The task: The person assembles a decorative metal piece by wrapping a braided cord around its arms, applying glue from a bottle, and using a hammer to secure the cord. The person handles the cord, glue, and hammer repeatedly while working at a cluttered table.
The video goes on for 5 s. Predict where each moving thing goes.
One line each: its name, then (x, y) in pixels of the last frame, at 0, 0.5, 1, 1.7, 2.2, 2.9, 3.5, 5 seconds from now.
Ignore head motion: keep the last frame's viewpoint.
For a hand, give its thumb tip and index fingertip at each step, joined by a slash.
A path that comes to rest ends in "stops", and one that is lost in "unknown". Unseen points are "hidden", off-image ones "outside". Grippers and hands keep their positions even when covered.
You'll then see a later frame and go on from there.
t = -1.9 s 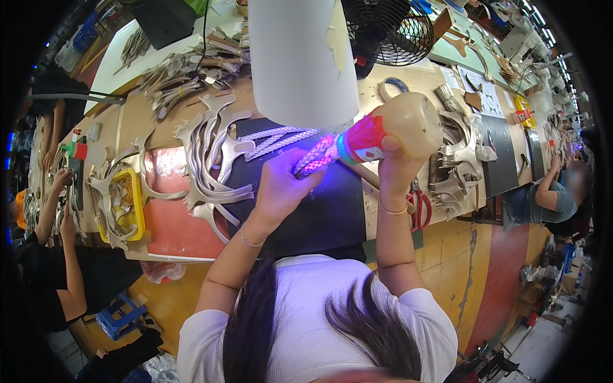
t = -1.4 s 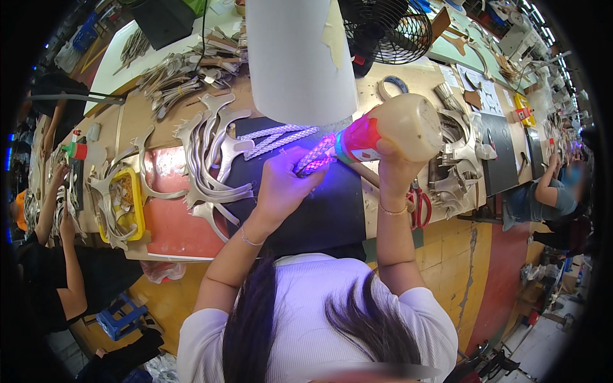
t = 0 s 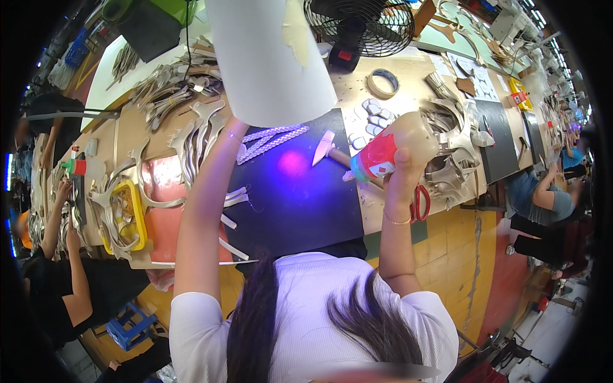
glue bottle with red label: (391, 149) (397, 148) (385, 129) (379, 134) (380, 136) (408, 148) (393, 131) (423, 131)
left hand: (278, 91)/(269, 89) (270, 99)/(262, 96) (307, 163)/(306, 151) (315, 163)/(317, 154) (308, 154)/(311, 146) (286, 86)/(283, 74) (315, 158)/(317, 142) (275, 92)/(270, 87)
right hand: (403, 153)/(401, 133) (405, 150)/(413, 128) (381, 136)/(400, 112) (359, 143)/(392, 109) (363, 148)/(394, 113) (412, 151)/(420, 129) (376, 142)/(406, 113) (451, 128)/(422, 112)

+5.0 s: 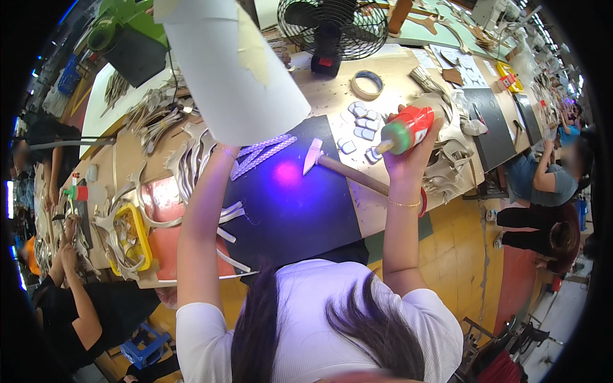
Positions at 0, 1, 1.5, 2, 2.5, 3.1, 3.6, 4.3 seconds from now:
glue bottle with red label: (410, 127) (410, 82) stops
left hand: (262, 106)/(257, 101) (199, 182)/(188, 166) (308, 221)/(296, 193) (294, 222)/(285, 200) (291, 227)/(283, 207) (287, 229)/(281, 209) (288, 227)/(286, 207) (307, 216)/(304, 194)
right hand: (438, 121)/(407, 108) (413, 77)/(410, 70) (394, 36)/(397, 34) (348, 35)/(342, 28) (331, 33)/(344, 20) (324, 38)/(337, 23) (328, 34)/(343, 20) (367, 50)/(365, 39)

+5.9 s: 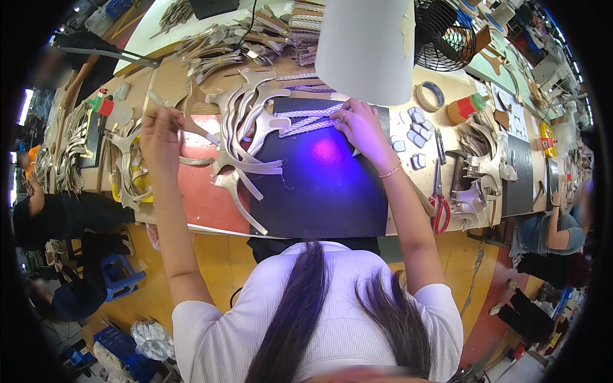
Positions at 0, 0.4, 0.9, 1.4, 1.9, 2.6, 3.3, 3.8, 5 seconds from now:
braided strap: (308, 123) (317, 143) (325, 190) (334, 180) (334, 178) (333, 176) (335, 174) (336, 173) (283, 211)
curved metallic cut-out piece: (192, 123) (202, 130) (268, 175) (272, 182) stops
small white patch: hidden hidden hidden hidden hidden (399, 141) (399, 141) (396, 145) (344, 170)
left hand: (163, 113)/(165, 111) (218, 133)/(215, 121) (321, 176)/(326, 167) (327, 184)/(328, 167) (328, 186)/(328, 169) (331, 182)/(333, 166) (331, 178)/(333, 168) stops
right hand: (338, 124)/(337, 116) (348, 143)/(349, 139) (332, 190)/(338, 179) (342, 184)/(350, 168) (344, 182)/(348, 168) (342, 183)/(345, 169) (351, 178)/(351, 165) (400, 152)/(398, 145) (348, 172)/(352, 166)

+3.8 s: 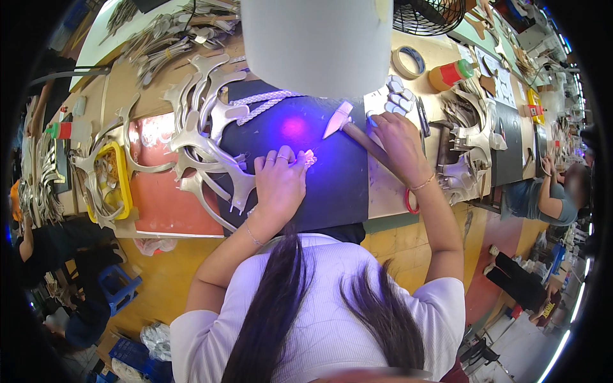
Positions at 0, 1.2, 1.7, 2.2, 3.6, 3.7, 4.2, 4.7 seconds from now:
wooden-handled hammer: (367, 144) (367, 144) (367, 144) (367, 144) (358, 127) (360, 126) (357, 172) (339, 171)
braided strap: (307, 161) (256, 210) stops
small white patch: (374, 122) (316, 157) (315, 158) (314, 157) (319, 152) stops
right hand: (379, 130)/(375, 122) (321, 159)/(324, 152) (320, 158)/(323, 151) (318, 156)/(318, 144) (355, 136)/(350, 111) (355, 135)/(353, 109) (346, 181)/(343, 154) (341, 180)/(332, 153)

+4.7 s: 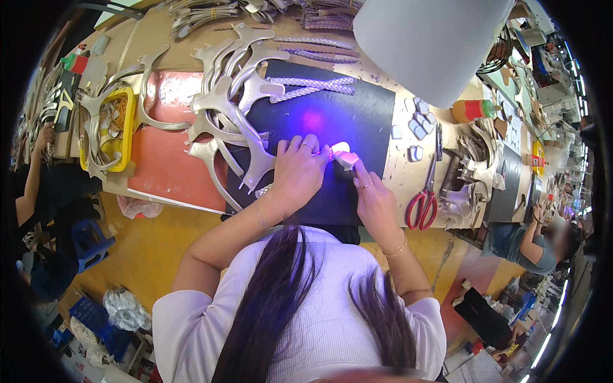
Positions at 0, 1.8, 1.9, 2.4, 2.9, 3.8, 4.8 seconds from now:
wooden-handled hammer: (356, 172) (393, 173) (386, 177) (354, 190) (386, 205) (363, 196) (381, 205)
braided strap: (263, 191) (302, 147) (305, 146) (313, 135) (313, 133) (315, 133) (318, 138)
curved metallic cut-out piece: (260, 162) (269, 144) (270, 141) (287, 123) (288, 124) (289, 127) (290, 130)
small white patch: (340, 149) (329, 193) (327, 194) (331, 184) (333, 184) (335, 187) (337, 190)
left hand: (325, 161)/(326, 151) (262, 152)/(264, 152) (263, 151)/(264, 152) (278, 132)/(266, 134) (279, 136)/(269, 137) (280, 139)/(272, 140) (282, 141)/(273, 144)
right hand: (355, 181)/(354, 153) (391, 180)/(395, 158) (379, 185)/(384, 162) (355, 201)/(352, 174) (361, 201)/(366, 172) (354, 204)/(353, 175) (366, 208)/(376, 180)

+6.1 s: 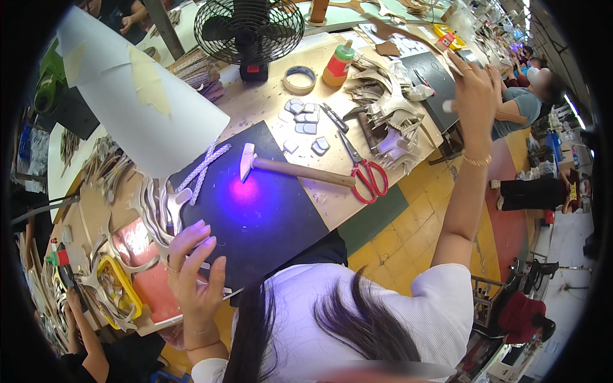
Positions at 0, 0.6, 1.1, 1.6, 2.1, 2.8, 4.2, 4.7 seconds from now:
curved metallic cut-out piece: (421, 36) (393, 94) hidden hidden hidden hidden hidden hidden
curved metallic cut-out piece: hidden (157, 228) (161, 226) (142, 250) (151, 245) (118, 290) (221, 240) (226, 236)
braided strap: (202, 167) (202, 167) (202, 167) (202, 167) (202, 167) (202, 167) (210, 164) (208, 147)
left hand: (223, 258)/(212, 242) (154, 239)/(145, 232) (161, 229)/(155, 228) (129, 241)/(127, 237) (137, 237)/(138, 234) (117, 294)/(106, 278) (277, 247)/(272, 231) (282, 248)/(267, 225)
right hand: (459, 71)/(453, 55) (391, 107)/(385, 86) (342, 332)/(336, 333) (329, 345)/(321, 347) (184, 224)/(168, 221) (169, 239)/(156, 238) (232, 152)/(230, 139) (239, 140)/(239, 132)

